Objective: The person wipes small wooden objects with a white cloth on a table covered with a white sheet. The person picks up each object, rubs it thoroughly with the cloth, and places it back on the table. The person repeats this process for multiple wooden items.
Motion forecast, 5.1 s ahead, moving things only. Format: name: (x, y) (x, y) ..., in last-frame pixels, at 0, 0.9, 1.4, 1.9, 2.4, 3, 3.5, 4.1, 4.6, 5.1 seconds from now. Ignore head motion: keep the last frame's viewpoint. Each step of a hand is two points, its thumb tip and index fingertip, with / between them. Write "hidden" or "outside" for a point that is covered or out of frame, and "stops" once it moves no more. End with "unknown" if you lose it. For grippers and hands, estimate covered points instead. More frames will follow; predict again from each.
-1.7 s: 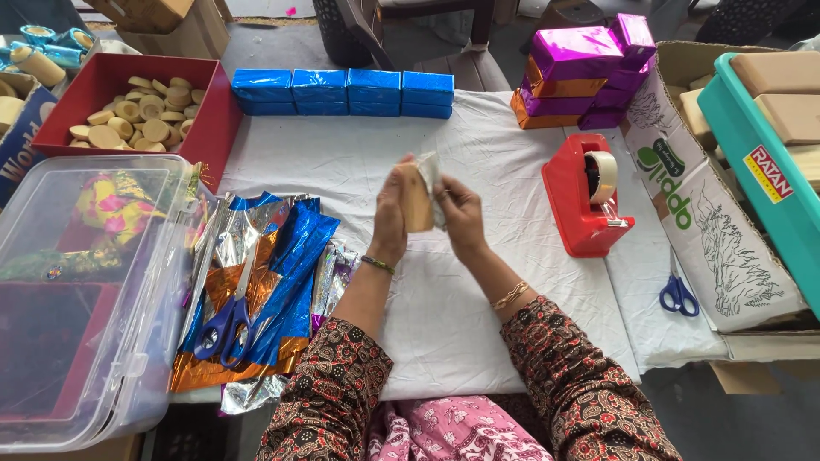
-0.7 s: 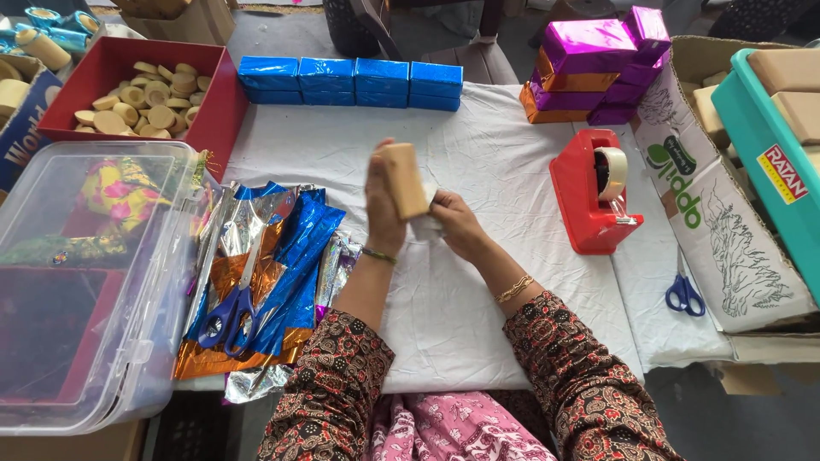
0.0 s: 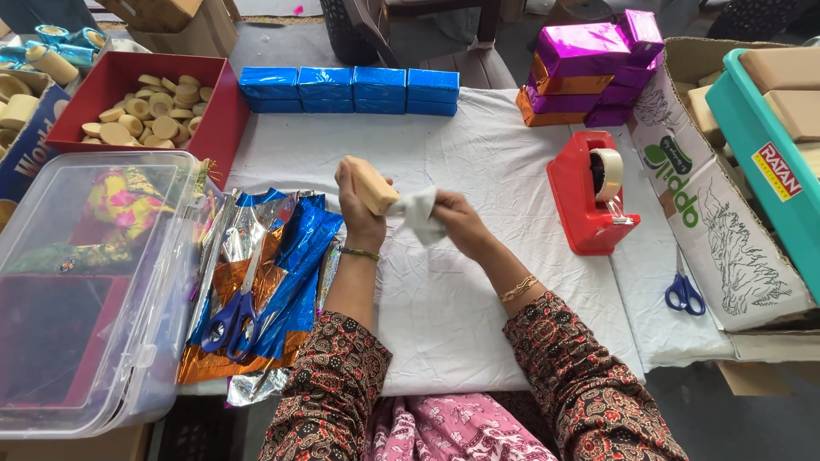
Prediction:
wooden box with swivel lid: (370, 184) (397, 173) (403, 198) (396, 194) (410, 214) (438, 198) (440, 197) (440, 205) stops
small white cloth: (419, 213) (403, 203) (409, 195) (403, 196) (411, 181) (437, 180) (442, 173) (434, 188) (445, 176) (437, 189)
left hand: (340, 168)/(361, 162) (387, 171)/(399, 169) (377, 176)/(404, 169) (370, 176)/(403, 178) (395, 178)/(419, 189) (456, 207)/(439, 187) (467, 210)/(441, 185) (468, 221)/(443, 191) (472, 228)/(446, 192) (468, 229)/(441, 198)
right hand: (424, 208)/(412, 209) (409, 214)/(404, 207) (409, 211)/(407, 204) (405, 211)/(402, 202) (416, 204)/(409, 193) (457, 178)/(448, 179) (454, 178)/(447, 177) (449, 189)/(442, 190) (456, 183)/(448, 183) (451, 192)/(444, 190)

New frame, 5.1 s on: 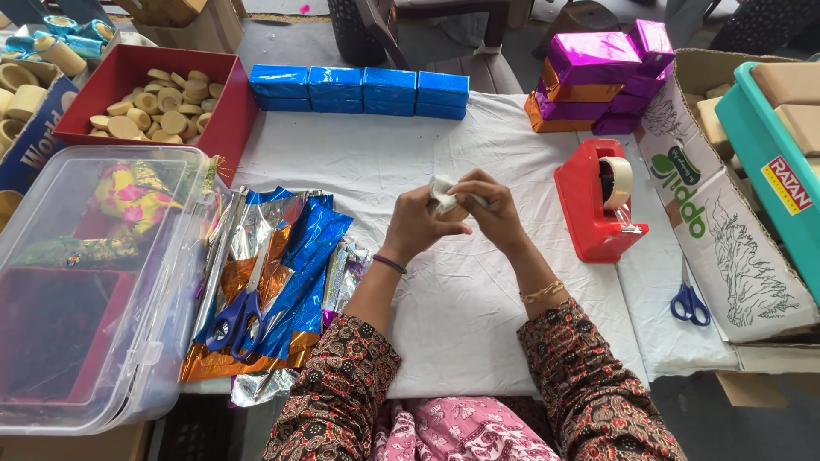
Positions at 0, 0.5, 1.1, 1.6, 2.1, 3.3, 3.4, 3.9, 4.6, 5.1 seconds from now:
wooden box with swivel lid: (451, 210) (457, 211) (407, 183) (470, 205) (437, 182) (452, 172) (456, 173) (449, 167) (417, 155) (414, 156)
small white cloth: (445, 193) (456, 181) (414, 212) (458, 167) (441, 197) (448, 226) (449, 227) (446, 223) (426, 227) (428, 235)
left hand: (474, 234)/(448, 202) (477, 238)/(454, 200) (375, 168)/(408, 176) (440, 184)/(466, 206) (417, 177)/(440, 191) (442, 181)/(427, 180) (442, 180)/(426, 178) (435, 178)/(421, 177) (413, 176)/(409, 175) (404, 173)/(408, 178)
right hand: (459, 196)/(451, 194) (466, 190)/(457, 187) (421, 225)/(420, 215) (472, 186)/(471, 176) (444, 205)/(440, 196) (440, 202)/(436, 202) (443, 203)/(436, 199) (439, 199)/(433, 199) (423, 222)/(421, 220) (419, 222)/(413, 217)

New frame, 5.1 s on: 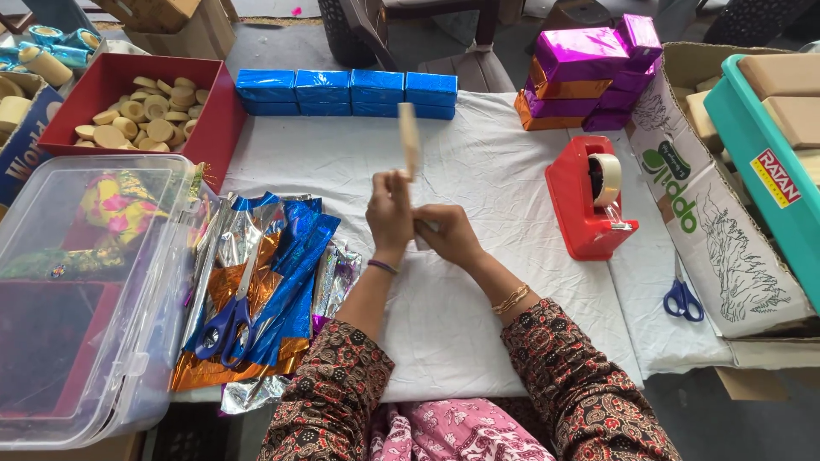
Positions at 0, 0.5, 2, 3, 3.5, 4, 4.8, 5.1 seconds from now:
wooden box with swivel lid: (407, 156) (403, 174) (406, 153) (436, 165) (392, 167) (408, 168) (440, 171) (436, 164)
small white cloth: (423, 236) (440, 194) (423, 232) (437, 219) (427, 194) (434, 226) (450, 215) (444, 219)
left hand: (397, 174)/(401, 179) (390, 172)/(412, 184) (397, 171)/(402, 173) (430, 182)/(424, 180) (380, 169)/(401, 173) (399, 176)/(411, 178) (429, 180)/(435, 191) (427, 184)/(420, 183)
right hand: (413, 223)/(407, 218) (440, 194)/(438, 189) (413, 220)/(406, 213) (434, 203)/(432, 196) (429, 201)/(428, 195) (428, 211)/(420, 212) (435, 207)/(435, 202) (442, 198)/(437, 196)

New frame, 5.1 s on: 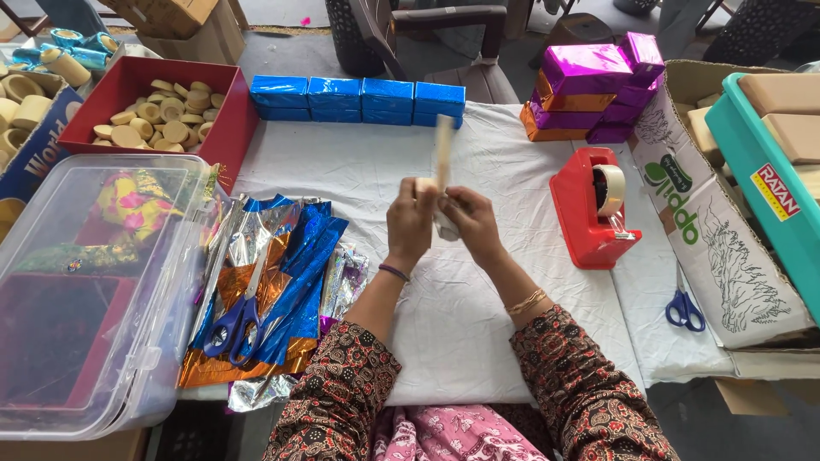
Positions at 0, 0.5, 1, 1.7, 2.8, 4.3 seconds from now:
wooden box with swivel lid: (438, 169) (405, 175) (452, 192) (417, 174) (419, 161) (444, 185)
small white cloth: (446, 224) (437, 234) (458, 177) (420, 203) (422, 200) (486, 203)
left hand: (429, 189)/(422, 188) (380, 176)/(410, 180) (426, 182)/(445, 187) (402, 175)/(426, 185) (409, 182)/(419, 179) (421, 218)/(439, 187)
right hand: (444, 202)/(439, 201) (424, 219)/(419, 217) (456, 195)/(452, 186) (432, 216)/(424, 209) (421, 219)/(413, 210) (480, 191)/(475, 185)

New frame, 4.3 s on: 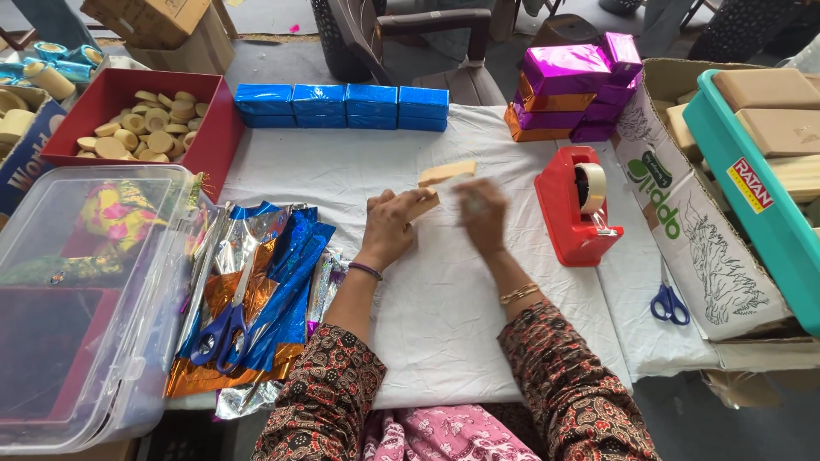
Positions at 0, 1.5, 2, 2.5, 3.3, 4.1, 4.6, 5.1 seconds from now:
wooden box with swivel lid: (432, 188) (444, 205) stops
small white cloth: (471, 205) (520, 175) (506, 181) (504, 180) (519, 164) hidden hidden (544, 448)
small round wooden cap: hidden hidden hidden (158, 92) (402, 179) (396, 201) (394, 194) (379, 191)
left hand: (409, 221)/(425, 190) (186, 139)/(162, 134) (182, 143)/(179, 135) (154, 103)/(130, 94) (405, 177)/(393, 184) (408, 191)/(406, 192) (389, 183)/(392, 183) (374, 184)/(375, 178)
right hand: (465, 193)/(461, 188) (512, 166)/(512, 164) (499, 181)/(503, 172) (498, 180)/(504, 169) (508, 159)/(521, 145) unknown

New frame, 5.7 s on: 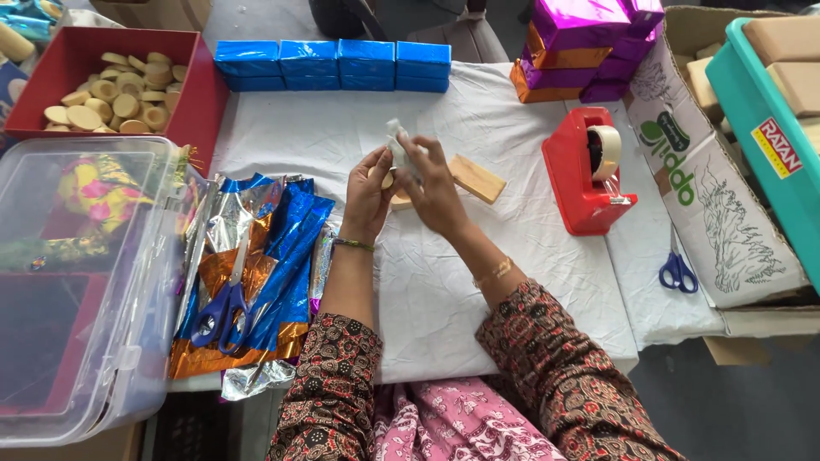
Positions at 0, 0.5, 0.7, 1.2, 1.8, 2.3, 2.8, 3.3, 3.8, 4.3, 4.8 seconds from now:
small white cloth: (400, 145) (430, 171) (420, 165) (417, 163) (414, 161) (414, 162) (413, 159) (411, 151) (421, 144) (444, 133) (388, 161)
small round wooden cap: (387, 178) (408, 158) (403, 151) (406, 152) (401, 151) (402, 149) (401, 158) (400, 167) (408, 156) (397, 182) hidden
left hand: (388, 156)/(396, 146) (417, 165)/(406, 143) (408, 161)/(400, 140) (414, 161)/(404, 138) (398, 151)/(405, 144) (398, 151)/(406, 142) (399, 152)/(402, 142) (399, 161)/(401, 147) (402, 157)/(405, 148) (407, 190)/(399, 177) (361, 141)/(394, 130)
right hand: (399, 171)/(400, 135) (430, 170)/(419, 158) (420, 169)/(413, 149) (422, 166)/(416, 149) (421, 168)/(412, 151) (418, 166)/(413, 151) (419, 169)/(411, 146) (417, 169)/(410, 148) (422, 159)/(418, 142) (443, 143)/(441, 127) (395, 176)/(387, 154)

